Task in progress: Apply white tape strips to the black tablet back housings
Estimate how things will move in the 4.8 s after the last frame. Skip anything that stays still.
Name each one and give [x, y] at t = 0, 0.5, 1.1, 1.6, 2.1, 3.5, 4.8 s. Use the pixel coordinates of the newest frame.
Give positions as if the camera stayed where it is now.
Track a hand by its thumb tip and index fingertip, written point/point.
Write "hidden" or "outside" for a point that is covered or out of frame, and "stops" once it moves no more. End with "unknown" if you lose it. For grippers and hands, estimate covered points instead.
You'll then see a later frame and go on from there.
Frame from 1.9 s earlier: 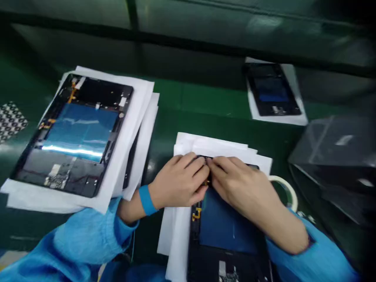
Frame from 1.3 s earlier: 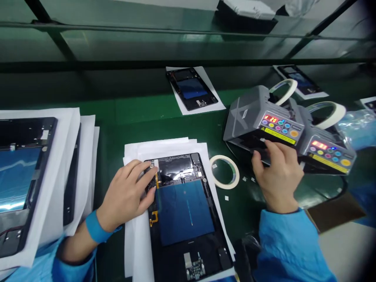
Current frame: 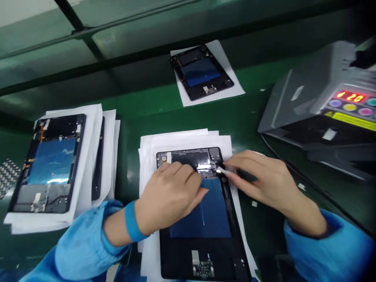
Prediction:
white tape strip: [220, 170] [222, 182] [223, 187] [221, 186] [225, 165] [217, 166] hidden
left hand: [203, 187]/[193, 182] [217, 170]/[210, 173] [215, 176]/[210, 177] [210, 184]/[212, 171] stops
right hand: [226, 171]/[225, 167] [227, 181]/[220, 168] [226, 184]/[218, 170] [225, 183]/[217, 167] [227, 168]/[223, 161] [224, 171]/[220, 166] [224, 172]/[219, 169]

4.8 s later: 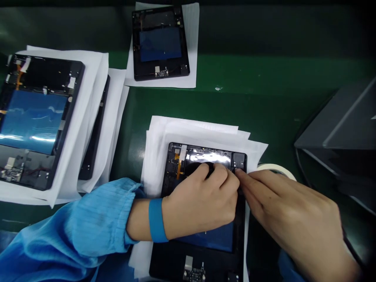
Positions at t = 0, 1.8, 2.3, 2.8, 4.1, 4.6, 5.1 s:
black tablet housing with blue battery on paper: [160, 43] [199, 205] [194, 196] [203, 216] stops
white tape strip: hidden hidden outside [258, 207] [179, 151] [183, 147] [183, 147]
left hand: [230, 192]/[233, 177] outside outside [179, 183]/[177, 161] [180, 177]/[179, 158] [176, 171]/[184, 152] [173, 166]/[181, 150]
right hand: [247, 181]/[239, 176] [317, 211]/[306, 211] outside [247, 208]/[245, 201] [187, 155]/[185, 150] [247, 179]/[249, 166] outside

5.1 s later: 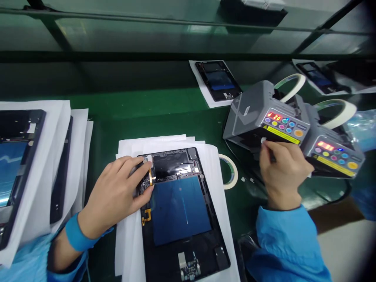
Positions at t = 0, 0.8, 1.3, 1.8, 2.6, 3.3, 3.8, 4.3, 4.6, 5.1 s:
white tape strip: [263, 140] [201, 176] [200, 184] [200, 182] [198, 180] [197, 166] [197, 166] [194, 165] [194, 166] [194, 168]
left hand: [147, 180]/[150, 165] [198, 172]/[192, 175] [194, 170]/[191, 174] [193, 170]/[191, 175] [191, 171]/[190, 177] [191, 170]/[190, 177] [191, 169]/[190, 177] [191, 169]/[189, 177] [192, 169]/[189, 177] [194, 167]/[190, 173]
right hand: [264, 149]/[263, 145] [205, 176]/[198, 167] [203, 180]/[197, 171] [203, 180]/[199, 172] [200, 177]/[198, 172] [202, 167]/[199, 162] [201, 167]/[200, 164] [199, 166]/[197, 167] [203, 168]/[202, 173] [205, 174]/[196, 166]

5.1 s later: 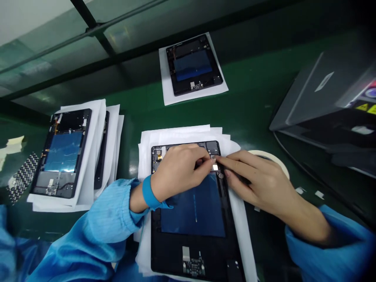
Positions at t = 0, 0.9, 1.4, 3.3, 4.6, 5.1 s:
black tablet housing with blue battery on paper: [193, 65] [193, 65] [171, 75] [197, 203] stops
left hand: [212, 162]/[207, 167] [196, 165]/[189, 171] [166, 108]/[168, 98] [160, 195]/[156, 185] [164, 181]/[166, 161] [165, 181]/[166, 160]

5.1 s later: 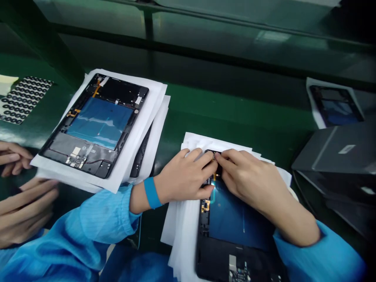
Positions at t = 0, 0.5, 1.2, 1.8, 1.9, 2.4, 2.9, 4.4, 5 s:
white tape strip: [215, 155] [221, 150] stops
white tape strip: outside outside [365, 182] [287, 178] [289, 182] [305, 178] [285, 184] [257, 191] [263, 173]
left hand: [213, 183]/[213, 163] [207, 177]/[218, 158] [209, 171]/[220, 156] [265, 185]/[253, 182] [272, 179]/[259, 181] [286, 180]/[265, 180] [275, 179]/[263, 182] [260, 173]/[260, 178] [263, 172]/[254, 179]
right hand: [224, 166]/[218, 159] [296, 193]/[292, 183] [350, 188]/[359, 184] [286, 183]/[278, 179] [285, 182]/[273, 177] [309, 182]/[288, 176] [293, 185]/[279, 175] [270, 191]/[271, 179] [273, 183]/[273, 173]

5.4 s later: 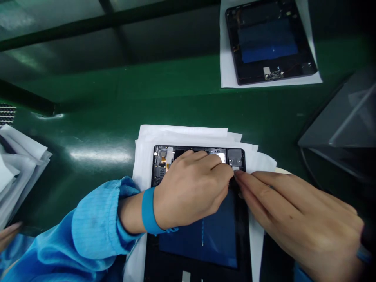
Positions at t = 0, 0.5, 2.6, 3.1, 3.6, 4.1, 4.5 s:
black tablet housing with blue battery on paper: [199, 226] [199, 226] [36, 167] [20, 161] stops
black tablet housing with blue battery on paper: [269, 41] [269, 41] [269, 41] [196, 62] [195, 145] [177, 191] [172, 203]
white tape strip: [236, 169] [233, 168] [67, 109] stops
left hand: [228, 175]/[220, 183] [228, 175]/[219, 183] [20, 202]/[18, 178] [141, 258]/[135, 253] outside/[118, 276] outside/[156, 277] outside

